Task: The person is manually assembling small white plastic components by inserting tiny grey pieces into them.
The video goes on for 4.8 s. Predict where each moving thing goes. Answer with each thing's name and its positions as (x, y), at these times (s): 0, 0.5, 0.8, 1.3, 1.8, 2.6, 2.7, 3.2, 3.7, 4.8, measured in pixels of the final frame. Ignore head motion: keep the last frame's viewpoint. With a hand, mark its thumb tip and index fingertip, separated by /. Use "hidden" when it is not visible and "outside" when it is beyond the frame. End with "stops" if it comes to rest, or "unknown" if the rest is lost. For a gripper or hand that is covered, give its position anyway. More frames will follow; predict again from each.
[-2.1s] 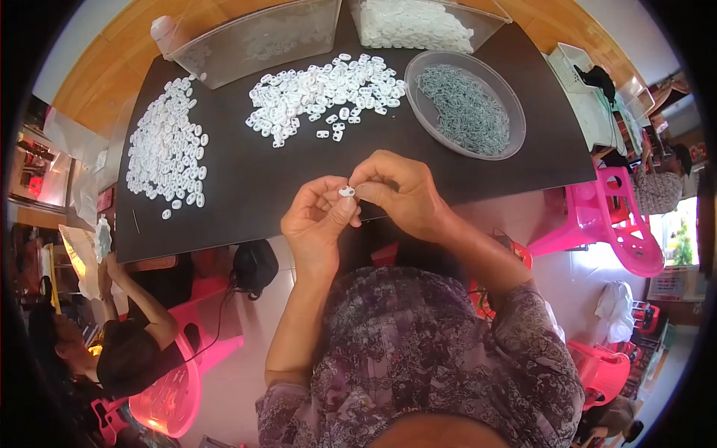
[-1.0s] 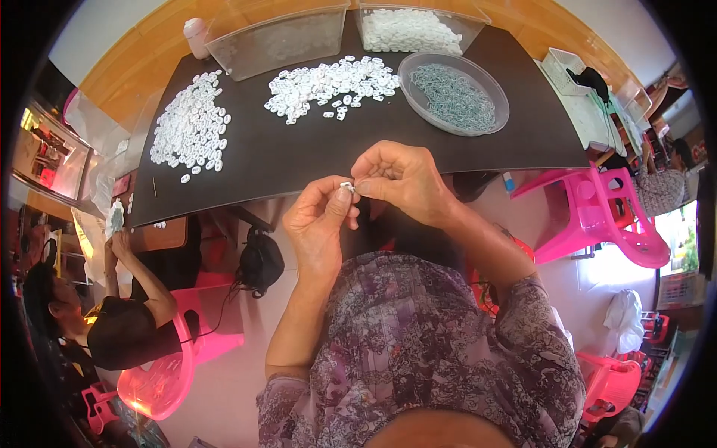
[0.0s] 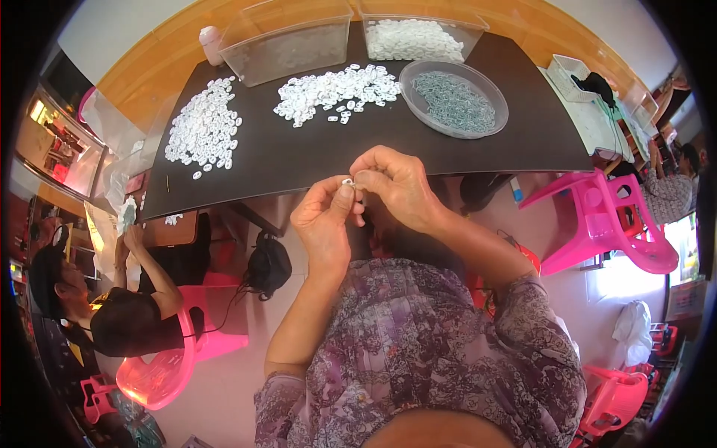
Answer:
white plastic two-hole piece: (347, 183) (333, 180) (339, 172) (328, 143) (327, 145) (324, 144) (325, 145) (324, 149) (329, 147) (335, 155)
white plastic two-hole piece: hidden hidden hidden hidden (357, 114) (333, 135) (334, 135) (331, 140) (332, 145) (336, 148)
left hand: (350, 184)/(354, 179) (336, 178)/(339, 175) (342, 170)/(344, 170) (327, 142)/(329, 141) (325, 145)/(329, 143) (323, 143)/(326, 140) (324, 143)/(326, 140) (324, 147)/(327, 144) (327, 145)/(328, 138) (329, 151)/(330, 144)
right hand: (362, 178)/(358, 174) (346, 175)/(347, 176) (350, 166)/(355, 170) (370, 110)/(366, 105) (359, 109)/(357, 106) (338, 129)/(335, 129) (337, 129)/(335, 130) (336, 138)/(334, 135) (341, 143)/(336, 140) (343, 156)/(339, 139)

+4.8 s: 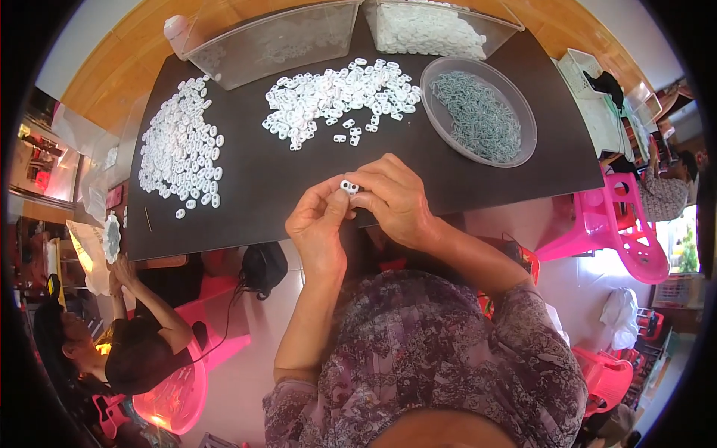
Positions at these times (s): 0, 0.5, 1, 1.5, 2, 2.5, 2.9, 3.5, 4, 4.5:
white plastic two-hole piece: (348, 194) (350, 200) (351, 204) (341, 204) (342, 210) (336, 215) (335, 219) (332, 217) stops
white plastic two-hole piece: (350, 186) (349, 191) (346, 195) (340, 198) (338, 201) (333, 205) (331, 208) (328, 206) (328, 207) (321, 207)
left hand: (341, 190)/(341, 179) (345, 198)/(338, 180) (346, 202)/(337, 183) (337, 205)/(331, 188) (329, 208)/(326, 192) (325, 214)/(322, 195) (327, 216)/(321, 197) (322, 215)/(317, 196) (319, 215)/(317, 198) (313, 217)/(311, 202)
right hand: (358, 195)/(353, 176) (358, 202)/(354, 181) (358, 194)/(353, 187) (351, 207)/(346, 192) (347, 215)/(343, 192) (344, 218)/(337, 193) (345, 209)/(336, 197) (342, 208)/(334, 196) (337, 222)/(331, 202) (332, 221)/(326, 196)

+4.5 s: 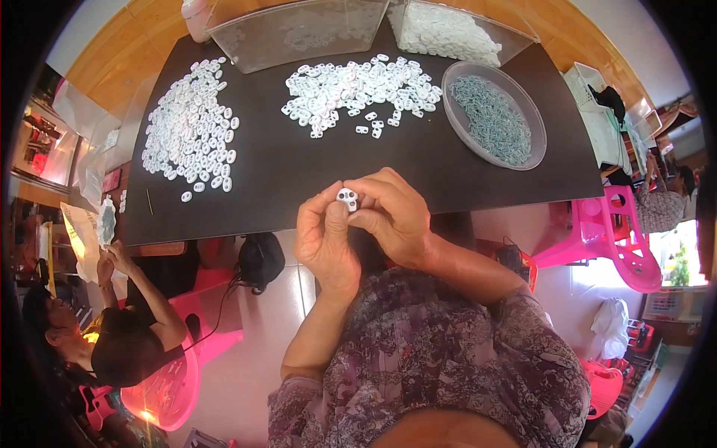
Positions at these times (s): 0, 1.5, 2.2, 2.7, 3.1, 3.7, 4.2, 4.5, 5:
white plastic two-hole piece: (351, 206) (355, 201) (355, 202) (351, 205) (346, 199) (440, 48) hidden hidden hidden
white plastic two-hole piece: (346, 195) (352, 194) (353, 197) (350, 198) (345, 196) (440, 45) hidden hidden hidden
left hand: (338, 205)/(336, 189) (337, 202)/(342, 195) (338, 202)/(346, 196) (335, 205)/(341, 197) (333, 202)/(341, 200) (342, 177)/(339, 163) (352, 140)/(357, 135) (353, 140)/(353, 135) (362, 171)/(359, 164)
right hand: (355, 210)/(352, 184) (355, 204)/(360, 186) (353, 203)/(360, 187) (350, 206)/(355, 186) (345, 204)/(352, 188) (449, 48)/(451, 41) (443, 61)/(443, 54) (482, 98)/(480, 96) (466, 125)/(468, 124)

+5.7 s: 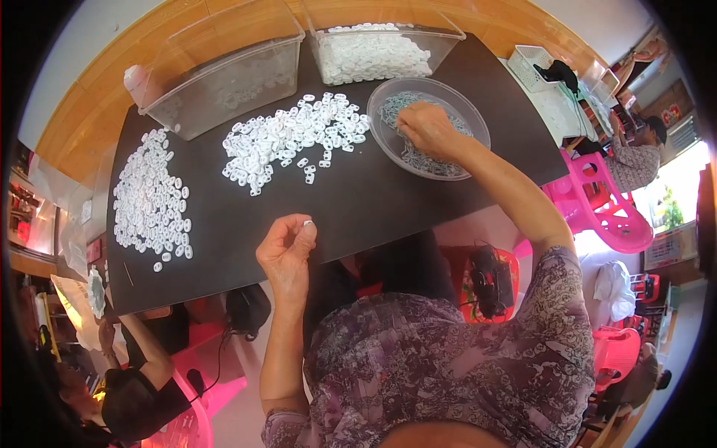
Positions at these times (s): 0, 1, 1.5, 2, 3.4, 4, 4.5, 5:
white plastic two-hole piece: (307, 223) (306, 225) (306, 226) (303, 225) (291, 240) stops
left hand: (311, 223)/(309, 221) (311, 224)/(307, 221) (309, 226)/(305, 221) (306, 224)/(303, 220) (293, 241)/(294, 236) stops
right hand: (403, 127)/(408, 125) (400, 126)/(402, 125) (399, 132)/(400, 131) (398, 137)/(401, 136) (307, 236)/(303, 225) (302, 239)/(299, 228) (298, 239)/(295, 231) (301, 233)/(299, 229)

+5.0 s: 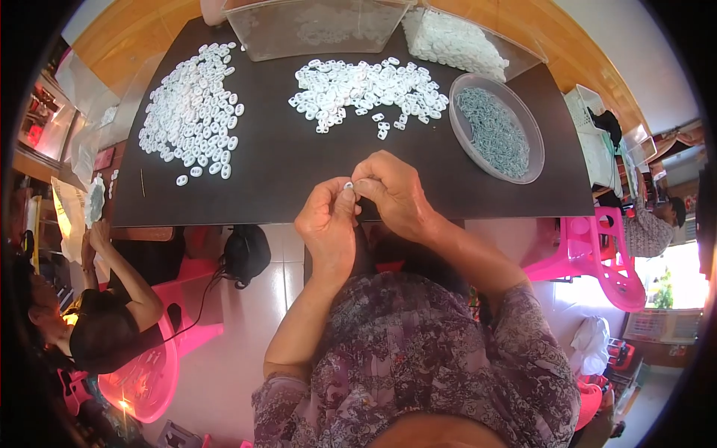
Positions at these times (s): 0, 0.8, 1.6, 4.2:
white plastic two-hole piece: (348, 186) (344, 171) (339, 169) (336, 181)
white plastic two-hole piece: hidden hidden (363, 147) (340, 173)
left hand: (351, 187)/(351, 183) (343, 171)/(344, 166) (338, 171)/(341, 165) (339, 182)/(338, 171)
right hand: (361, 184)/(361, 180) (373, 109)/(370, 103) (370, 145)/(363, 143) (352, 174)/(348, 169)

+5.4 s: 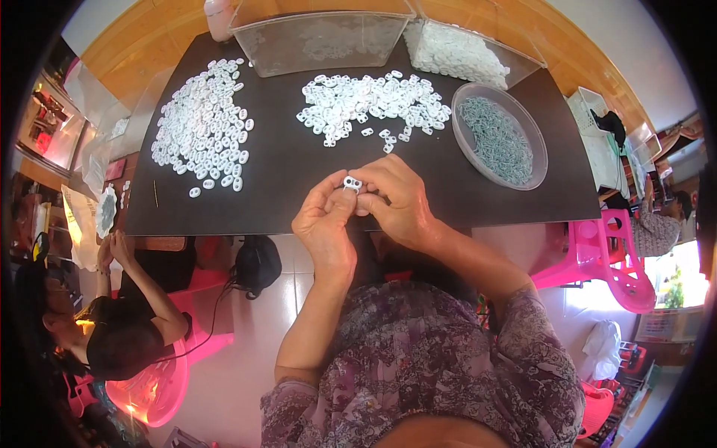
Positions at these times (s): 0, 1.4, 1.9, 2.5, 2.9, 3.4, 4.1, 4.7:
white plastic two-hole piece: (351, 190) (351, 201) (356, 201) (352, 200) (351, 201) (350, 198) (346, 203) (343, 205)
white plastic two-hole piece: (353, 183) (349, 192) (352, 192) (351, 192) (349, 193) (350, 190) (344, 195) (342, 200)
left hand: (346, 189)/(344, 173) (348, 201)/(341, 179) (350, 201)/(345, 181) (345, 197)/(342, 183) (344, 197)/(342, 183) (343, 197)/(341, 178) (337, 201)/(337, 185) (332, 207)/(333, 190)
right hand: (364, 196)/(356, 174) (362, 198)/(353, 183) (364, 192)/(355, 183) (361, 204)/(352, 182) (355, 203)/(352, 184) (356, 203)/(354, 182) (349, 206)/(346, 187) (348, 206)/(347, 188)

